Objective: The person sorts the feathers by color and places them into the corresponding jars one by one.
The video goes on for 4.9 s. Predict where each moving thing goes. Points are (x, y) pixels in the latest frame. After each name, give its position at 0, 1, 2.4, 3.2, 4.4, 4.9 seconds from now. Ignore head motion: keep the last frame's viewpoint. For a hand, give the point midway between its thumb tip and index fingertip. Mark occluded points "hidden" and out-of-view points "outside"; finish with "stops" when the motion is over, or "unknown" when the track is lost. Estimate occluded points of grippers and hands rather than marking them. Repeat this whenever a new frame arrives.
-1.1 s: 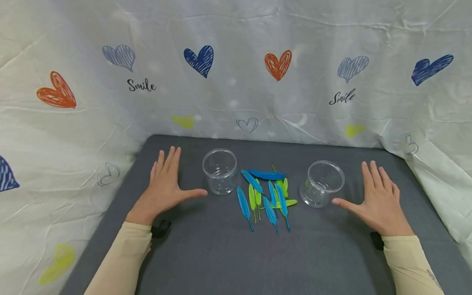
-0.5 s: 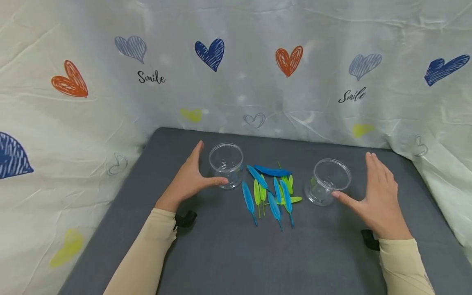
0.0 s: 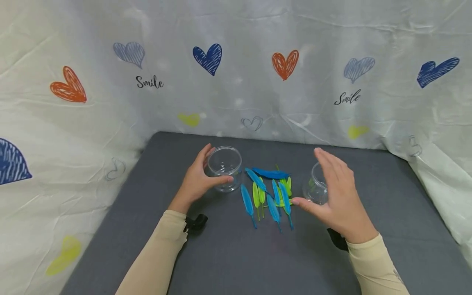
blue feather: (271, 174) (271, 174) (268, 177) (263, 160) (228, 161) (223, 168)
right hand: (288, 174) (265, 170) (271, 173) (269, 160) (230, 154) (219, 156)

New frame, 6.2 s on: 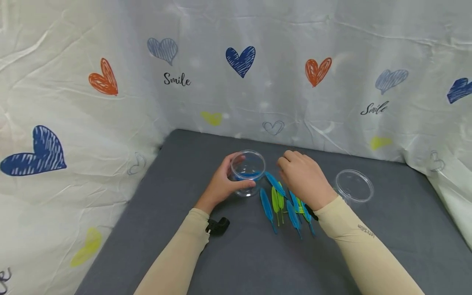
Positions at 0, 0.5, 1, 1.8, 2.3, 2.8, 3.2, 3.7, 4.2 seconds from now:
blue feather: (307, 213) (307, 213) (307, 213) (319, 205) (313, 202) (304, 188) (290, 169) (266, 161) (255, 163)
right hand: (265, 169) (292, 203) (299, 226) (301, 226) (305, 222) (300, 207) (296, 183) (276, 172) (263, 168)

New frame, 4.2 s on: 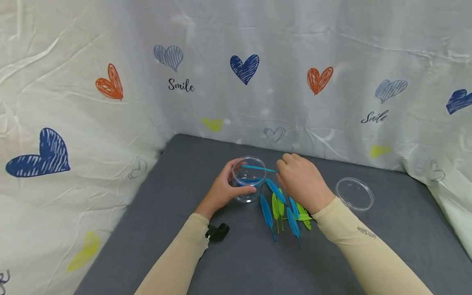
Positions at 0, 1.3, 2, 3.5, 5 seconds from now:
blue feather: (257, 168) (249, 173) stops
blue feather: (276, 191) (276, 191) (276, 191) (276, 191) (280, 181)
right hand: (265, 174) (246, 163) (246, 167) (279, 204) (280, 195)

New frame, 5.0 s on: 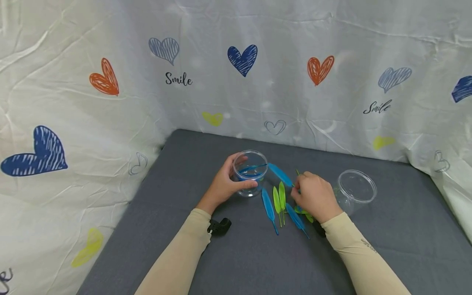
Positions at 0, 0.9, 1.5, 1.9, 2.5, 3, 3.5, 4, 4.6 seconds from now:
blue feather: (281, 175) (278, 158) (261, 162) (253, 163) (247, 169) (250, 171) (250, 171) hidden hidden
right hand: (281, 190) (286, 169) (270, 162) (257, 157) (241, 166) (246, 165) (269, 177) (287, 210) (289, 218)

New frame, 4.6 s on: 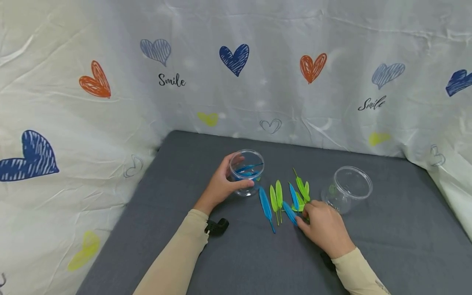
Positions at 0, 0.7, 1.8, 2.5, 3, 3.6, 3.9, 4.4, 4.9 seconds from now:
blue feather: (294, 196) (291, 197) (289, 188) (273, 159) (251, 159) (245, 162) (244, 166) (245, 170) hidden
right hand: (285, 217) (291, 217) (294, 202) (281, 170) (264, 162) (246, 155) (243, 157) (254, 162) (277, 188)

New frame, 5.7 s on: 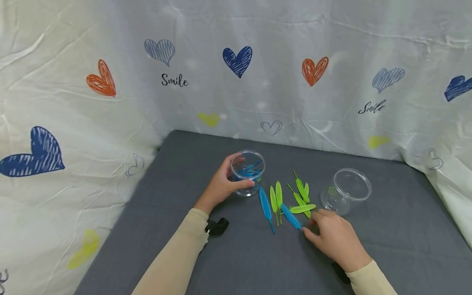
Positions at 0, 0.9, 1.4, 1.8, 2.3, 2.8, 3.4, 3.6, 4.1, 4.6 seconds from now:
blue feather: (291, 217) (288, 222) (286, 224) (287, 226) (290, 225) (288, 220) (285, 195) (282, 185) (267, 167) (257, 168)
right hand: (291, 228) (291, 235) (292, 235) (294, 235) (294, 234) (292, 229) (294, 204) (293, 193) (281, 173) (267, 167)

